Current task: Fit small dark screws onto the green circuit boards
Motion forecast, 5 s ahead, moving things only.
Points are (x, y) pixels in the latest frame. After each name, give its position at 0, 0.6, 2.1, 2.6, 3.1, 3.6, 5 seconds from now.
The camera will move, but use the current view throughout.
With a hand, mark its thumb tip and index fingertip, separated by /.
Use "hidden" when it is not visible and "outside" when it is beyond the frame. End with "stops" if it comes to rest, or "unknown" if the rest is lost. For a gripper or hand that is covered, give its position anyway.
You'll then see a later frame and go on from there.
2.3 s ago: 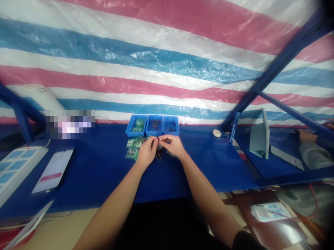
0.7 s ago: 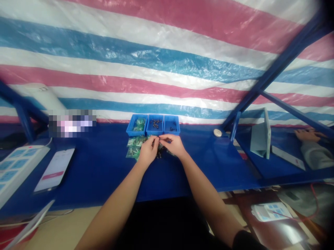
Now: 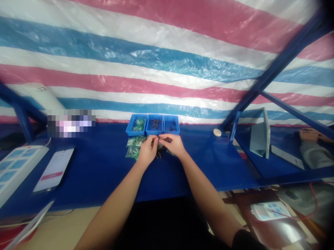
left hand: (158, 140)/(159, 140) (158, 140)/(159, 140) (157, 140)/(158, 141) (157, 140)/(158, 139) (153, 138)/(154, 138) (152, 138)/(154, 139) (142, 137)/(140, 131)
right hand: (160, 141)/(159, 136) (160, 141)/(159, 137) (159, 142)/(158, 137) (159, 141)/(159, 136) (160, 137)/(160, 131) (176, 130)/(178, 125) (172, 134)/(170, 132)

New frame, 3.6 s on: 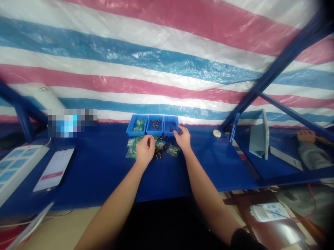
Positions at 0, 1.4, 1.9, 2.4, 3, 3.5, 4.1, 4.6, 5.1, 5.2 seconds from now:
small dark screw piece: hidden hidden hidden hidden (166, 142) (166, 141) (159, 139) stops
left hand: (153, 139)/(154, 139) (143, 137)/(141, 131) (152, 140)/(154, 137) (153, 140)/(156, 139) (154, 140)/(156, 139) (154, 140)/(157, 139) (159, 141)/(160, 138) stops
right hand: (176, 131)/(179, 126) (173, 134)/(170, 133) (169, 140)/(168, 139) (169, 141)/(168, 140) (167, 143)/(165, 141) (167, 141)/(165, 141) (161, 140)/(159, 139) stops

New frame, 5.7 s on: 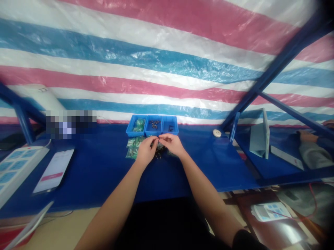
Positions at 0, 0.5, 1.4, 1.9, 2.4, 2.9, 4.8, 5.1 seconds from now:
left hand: (158, 141)/(159, 140) (158, 141)/(159, 142) (156, 140)/(157, 141) (157, 141)/(158, 140) (157, 141)/(157, 139) (156, 141)/(157, 137) (128, 135)/(129, 131) (109, 138)/(105, 133)

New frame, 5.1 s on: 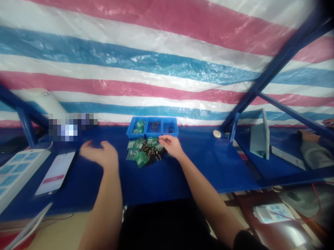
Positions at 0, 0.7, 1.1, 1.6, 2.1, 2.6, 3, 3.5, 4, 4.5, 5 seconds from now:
small dark screw piece: hidden hidden hidden hidden (166, 144) (162, 137) (157, 141) stops
left hand: (110, 140)/(105, 135) (156, 143)/(157, 142) (153, 143)/(153, 143) (155, 145)/(156, 143) (156, 145)/(158, 143) (159, 147)/(160, 142) (156, 145)/(157, 142) stops
right hand: (160, 141)/(159, 138) (159, 143)/(158, 139) (159, 140)/(158, 134) (170, 141)/(167, 139) (167, 145)/(165, 145) (164, 138)/(162, 136) (159, 143)/(160, 140) stops

